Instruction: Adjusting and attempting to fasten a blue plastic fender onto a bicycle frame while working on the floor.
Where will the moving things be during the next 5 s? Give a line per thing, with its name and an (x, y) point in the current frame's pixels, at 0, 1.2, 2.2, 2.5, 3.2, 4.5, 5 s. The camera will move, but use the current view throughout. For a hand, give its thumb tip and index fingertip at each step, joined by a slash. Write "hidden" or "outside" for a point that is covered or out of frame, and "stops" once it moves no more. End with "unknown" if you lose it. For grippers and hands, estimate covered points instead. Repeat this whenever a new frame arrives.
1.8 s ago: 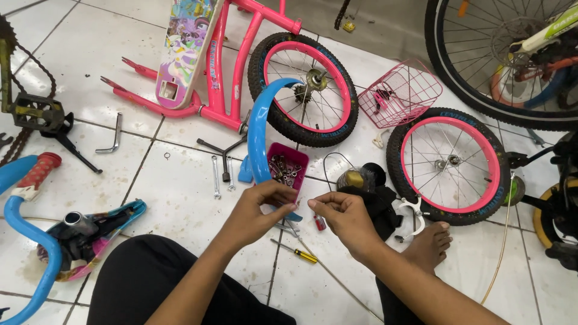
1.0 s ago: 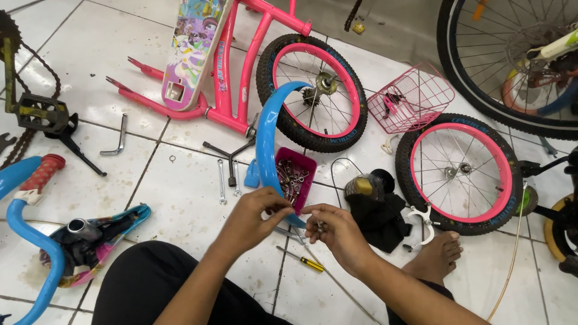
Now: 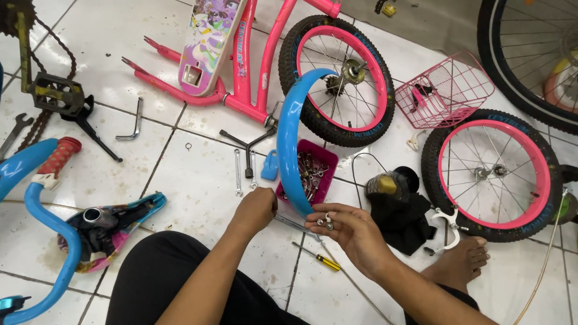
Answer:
left hand: (270, 212)/(272, 212) (305, 238)/(304, 233) (291, 226)/(291, 228) (288, 223)/(290, 227) (344, 220)/(349, 226) (338, 216)/(341, 225) (337, 215)/(341, 225)
right hand: (334, 216)/(313, 209) (343, 206)/(315, 212) (344, 229)/(339, 208) (343, 231)/(339, 209) (345, 227)/(339, 194) (342, 226)/(343, 224) (341, 223)/(338, 218)

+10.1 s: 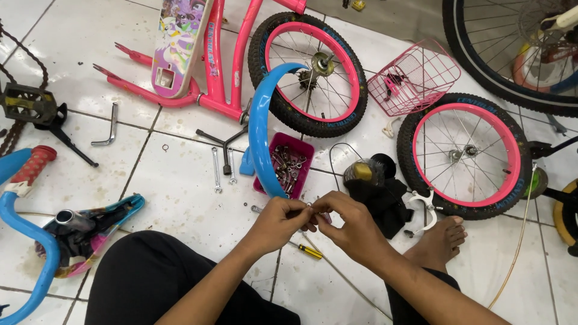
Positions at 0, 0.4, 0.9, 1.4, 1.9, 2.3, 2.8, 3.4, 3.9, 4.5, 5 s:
small silver bolt: (309, 206) (296, 202) (226, 193) (236, 197) (232, 203) (234, 200) (241, 201) (251, 201) (252, 203) (252, 196) (246, 192)
left hand: (312, 212)/(318, 221) (294, 199)/(299, 205) (228, 203)/(228, 210) (233, 207)/(230, 216) (242, 211)/(243, 217) (242, 208)/(245, 215) (246, 209)/(248, 213) (251, 208)/(252, 203) (247, 209)/(250, 203) (252, 203)/(256, 192) (250, 202)/(252, 199)
right hand: (317, 223)/(313, 213) (319, 222)/(316, 210) (284, 254)/(274, 247) (248, 228)/(253, 217) (247, 217)/(250, 203) (247, 212)/(250, 202) (250, 214)/(253, 201) (255, 213)/(262, 196) (259, 208)/(263, 196) (263, 201)/(270, 187) (260, 202)/(268, 190)

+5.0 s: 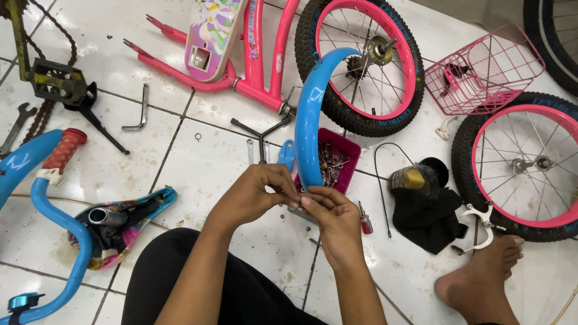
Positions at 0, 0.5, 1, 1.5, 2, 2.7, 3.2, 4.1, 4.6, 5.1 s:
blue plastic fender: (307, 125) (307, 125) (307, 125) (307, 125) (307, 125) (307, 137) (385, 130) (343, 112) (347, 114) (331, 108)
small silver bolt: (290, 191) (283, 186) (277, 181) hidden hidden hidden (282, 189) hidden hidden hidden
left hand: (295, 203)/(298, 200) (287, 189)/(289, 186) (280, 195)/(284, 189) (280, 198)/(284, 188) (284, 199)/(287, 195) (291, 196)/(294, 193) (291, 200)/(294, 193) (297, 203)/(298, 198) (297, 188)/(301, 184) (301, 191)/(304, 188)
right hand: (304, 202)/(310, 189) (296, 217)/(302, 198) (310, 237)/(308, 228) (297, 233)/(297, 222) (304, 216)/(302, 211) (319, 209)/(317, 207) (341, 192)/(342, 186) (326, 168)/(327, 161) (322, 168)/(333, 147) (313, 171)/(330, 142)

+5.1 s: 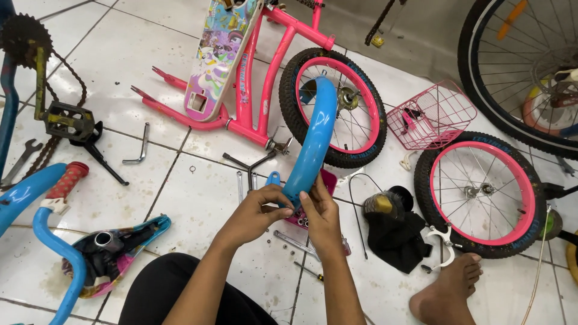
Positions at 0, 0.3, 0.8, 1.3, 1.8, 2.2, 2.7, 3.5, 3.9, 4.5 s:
blue plastic fender: (317, 140) (321, 141) (302, 133) (300, 133) (308, 135) (313, 134) stops
left hand: (291, 212)/(293, 209) (285, 202)/(288, 200) (284, 201)/(283, 199) (286, 196)/(275, 193) (296, 201)/(298, 192) (299, 203)/(302, 195) (298, 202)/(301, 194) (300, 201)/(302, 192) (297, 196)/(300, 192) (298, 202)/(301, 193)
right hand: (302, 194)/(315, 168) (303, 206)/(318, 178) (284, 210)/(286, 201) (298, 204)/(300, 194) (304, 203)/(307, 201) (300, 204)/(305, 197) (303, 203)/(309, 192) (300, 199)/(316, 192) stops

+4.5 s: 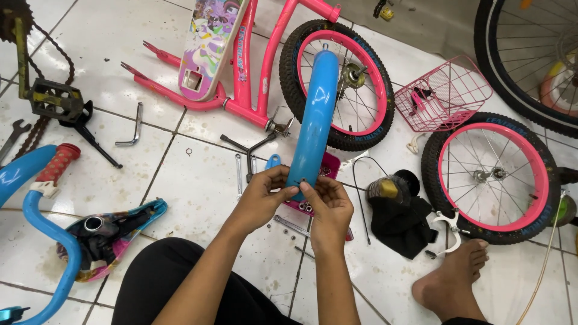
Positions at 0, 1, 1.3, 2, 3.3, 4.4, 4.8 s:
blue plastic fender: (316, 120) (298, 119) (294, 118) (300, 122) (294, 119) (298, 117) (299, 116)
small silver bolt: (302, 181) (285, 175) (278, 172) (280, 177) (283, 173) stops
small metal nut: (268, 226) (268, 226) (268, 226) hidden (294, 206) (287, 203) (287, 201)
left hand: (298, 189)/(302, 179) (281, 186)/(283, 171) (275, 183)/(277, 168) (276, 185)/(278, 173) (281, 183)/(283, 168) (282, 184)/(282, 162) (283, 185)/(282, 163)
right hand: (299, 185)/(315, 179) (286, 239)/(280, 228) (273, 232)/(270, 219) (244, 214)/(237, 210) (296, 214)/(296, 205) (292, 213)/(287, 203) (292, 204)/(280, 205)

